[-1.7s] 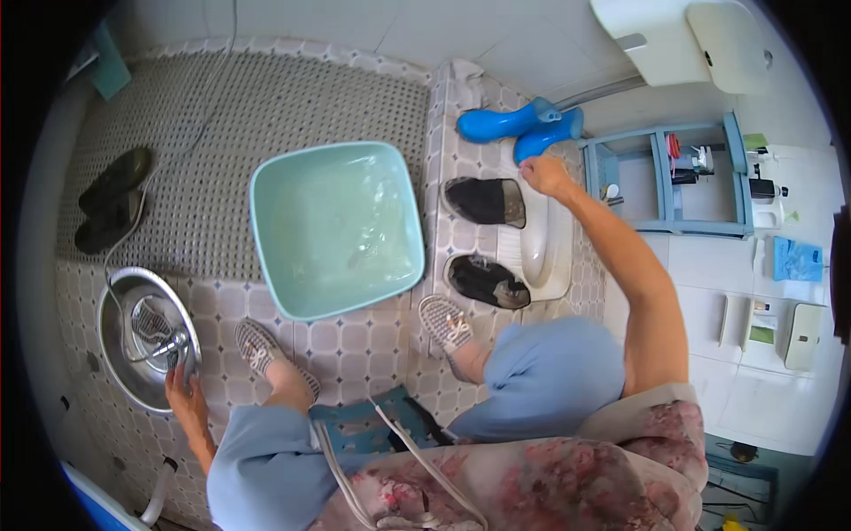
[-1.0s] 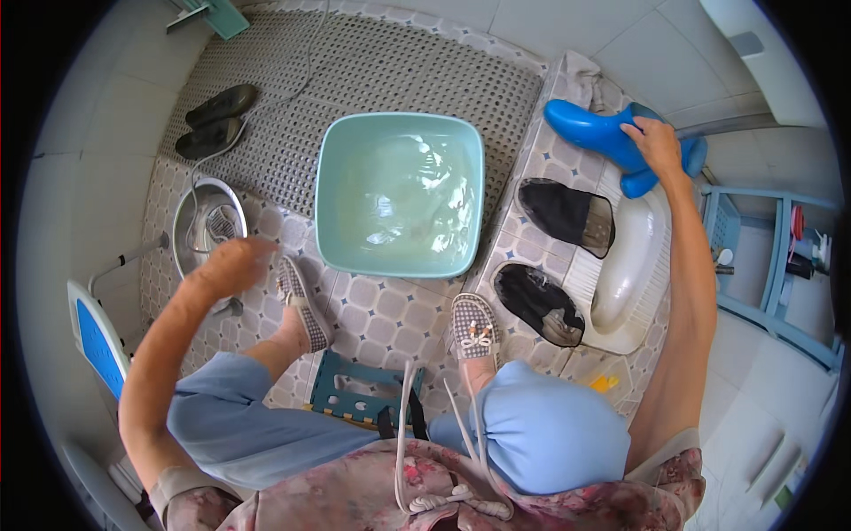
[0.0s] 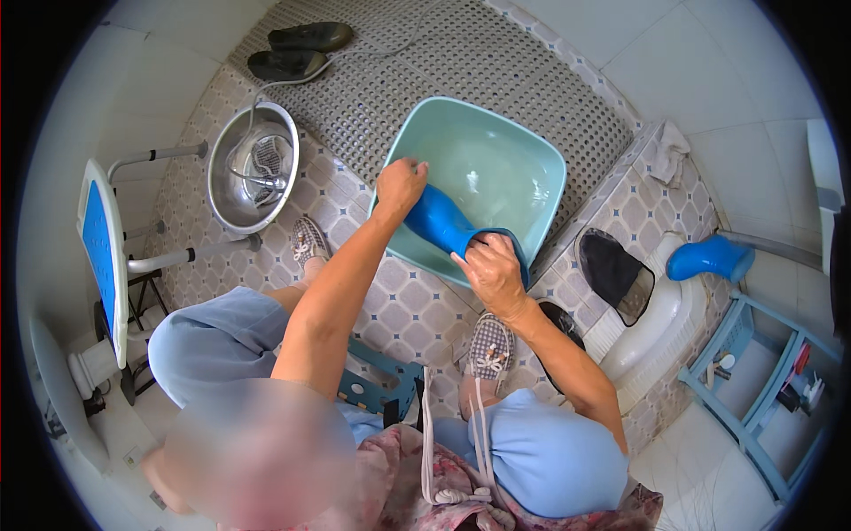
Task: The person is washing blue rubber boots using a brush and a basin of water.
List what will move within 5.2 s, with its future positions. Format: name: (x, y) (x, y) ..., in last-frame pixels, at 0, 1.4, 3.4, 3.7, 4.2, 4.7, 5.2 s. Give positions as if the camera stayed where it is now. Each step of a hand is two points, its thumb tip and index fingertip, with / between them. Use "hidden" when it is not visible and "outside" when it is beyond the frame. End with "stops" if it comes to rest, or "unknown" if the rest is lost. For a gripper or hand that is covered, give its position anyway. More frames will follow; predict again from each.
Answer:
blue rubber boot: (455, 231) (475, 217) (453, 170) (455, 203) (464, 210) (472, 203) (477, 194)
small scrub brush with white bristles: hidden hidden (462, 181) (480, 165) (473, 159) (489, 143) (516, 172)
left hand: (423, 166)/(411, 166) (461, 211)/(461, 191) (444, 157)/(450, 158) (435, 182)/(457, 183) (441, 191)/(465, 192) (456, 191)/(461, 194) (449, 203)/(455, 180)
right hand: (459, 259)/(464, 252) (479, 182)/(485, 177) (460, 196)/(476, 171) (469, 180)/(470, 160) (474, 175)/(467, 159) (483, 158)/(485, 140) (515, 181)/(524, 168)

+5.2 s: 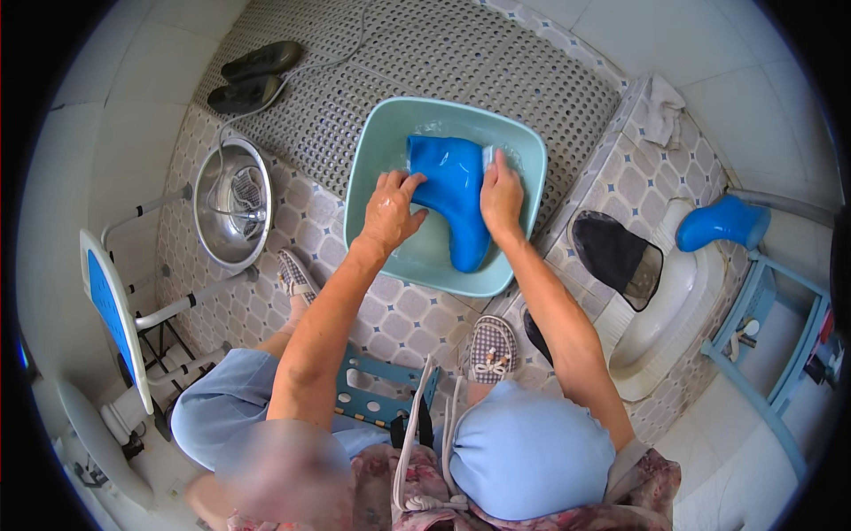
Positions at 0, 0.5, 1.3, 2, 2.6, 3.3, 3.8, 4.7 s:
blue rubber boot: (452, 190) (443, 195) (439, 183) (430, 200) (420, 196) (434, 203) (440, 198) (461, 218)
small scrub brush with white bristles: (491, 158) (467, 169) (422, 193) (474, 148) (428, 177) (471, 154) (492, 193) hidden
left hand: (422, 206)/(424, 180) (417, 228)/(422, 211) (415, 206)/(410, 211) (410, 201)/(407, 197) (403, 196)/(412, 206) (404, 187)/(418, 196) (419, 226)/(419, 199) (437, 180)/(433, 184)
right hand: (491, 168)/(500, 151) (466, 156)/(468, 148) (427, 211)/(427, 185) (467, 162)/(469, 145) (429, 202)/(424, 178) (469, 171)/(475, 149) (497, 215)/(495, 204) (461, 234)/(458, 237)

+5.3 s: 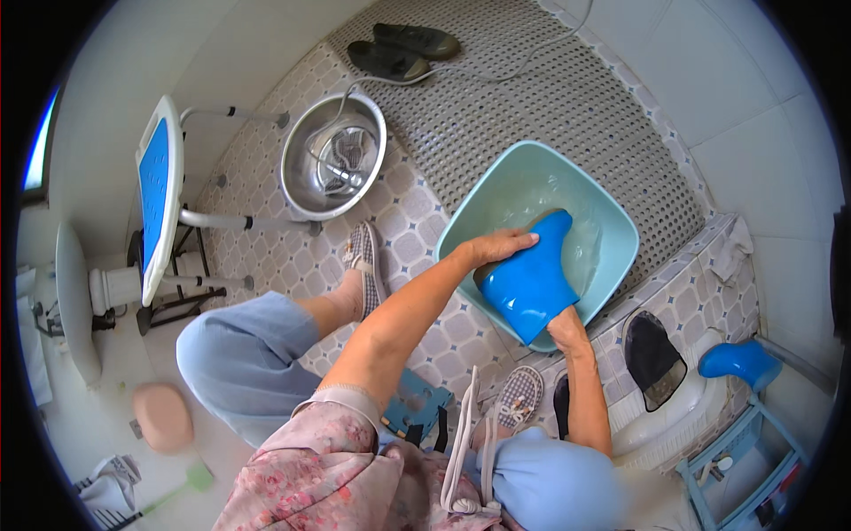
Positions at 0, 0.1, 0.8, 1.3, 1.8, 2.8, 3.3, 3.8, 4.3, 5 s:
blue rubber boot: (532, 279) (528, 279) (517, 290) (529, 297) (494, 280) (483, 269) (497, 259) (481, 272) (500, 273) (497, 284)
left hand: (539, 237)/(534, 240) (527, 235)/(524, 240) (498, 252)/(512, 259) (516, 279)/(520, 265) (483, 244)/(500, 253) (479, 235)/(500, 253) (484, 241)/(503, 251) (479, 238)/(498, 257) (495, 244)/(510, 261) (490, 232)/(516, 255)
right hand: (536, 299)/(533, 286) (531, 311)/(531, 295) (539, 354)/(523, 344) (543, 344)/(546, 343) (495, 292)/(489, 291) (480, 310)/(479, 305) (494, 282)/(497, 280) (475, 307)/(476, 300) (493, 288)/(493, 284) (493, 305)/(493, 304)

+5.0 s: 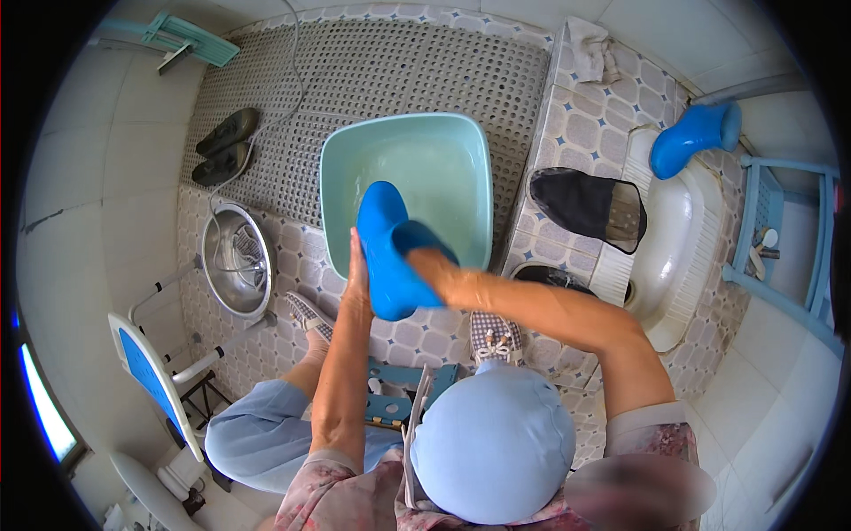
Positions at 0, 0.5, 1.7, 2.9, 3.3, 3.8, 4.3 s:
blue rubber boot: (396, 256) (402, 242) (377, 248) (381, 215) (401, 206) (377, 200) (407, 208)
left hand: (353, 225)/(396, 221) (361, 223)/(402, 223) (349, 227)/(387, 228) (338, 199)/(362, 199) (356, 198)/(382, 194) (330, 199)/(369, 190) (361, 198)/(383, 209)
right hand: (393, 277)/(398, 275) (388, 265)/(391, 262) (381, 281)/(385, 271) (419, 257)/(407, 254) (401, 224)/(397, 223) (374, 226)/(382, 238) (399, 240)/(401, 235)

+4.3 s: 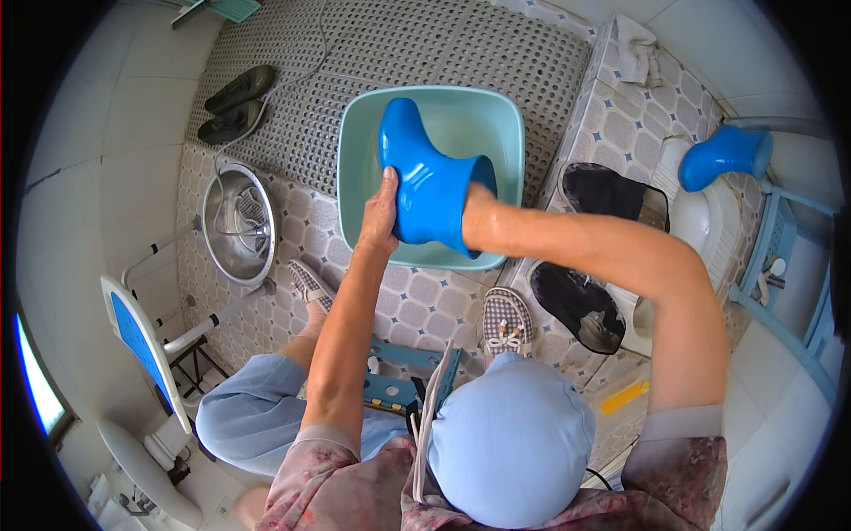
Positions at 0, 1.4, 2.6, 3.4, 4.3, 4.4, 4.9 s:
blue rubber boot: (431, 183) (344, 151) (426, 168) (429, 178) (461, 218) (459, 218) (450, 204)
small scrub brush with white bristles: hidden (456, 136) (472, 145) (462, 190) hidden hidden hidden
left hand: (384, 168)/(404, 181) (330, 166)/(300, 148) (403, 173)/(400, 171) (399, 180)/(439, 179) (431, 182)/(451, 199) (428, 186)/(450, 201) (419, 190)/(445, 203)
right hand: (421, 216)/(422, 211) (470, 160)/(472, 140) (462, 178)/(479, 174) (494, 209)/(498, 206) (484, 253)/(486, 253) (482, 260)/(487, 261) (454, 219)/(458, 217)

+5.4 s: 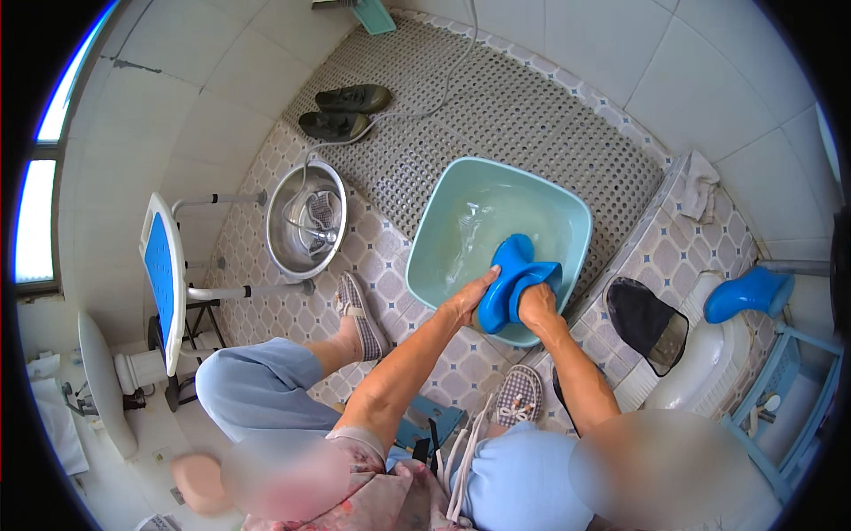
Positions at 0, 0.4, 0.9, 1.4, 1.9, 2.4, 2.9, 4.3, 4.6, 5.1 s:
blue rubber boot: (512, 281) (520, 288) (519, 291) (512, 295) (514, 295) (521, 291) (516, 304) (502, 296) stops
left hand: (496, 264)/(511, 281) (506, 271)/(514, 286) (498, 275)/(509, 287) (493, 269)/(506, 284) (495, 273)/(503, 282) (501, 275)/(507, 285) (496, 273)/(502, 282) (476, 254)/(494, 273) stops

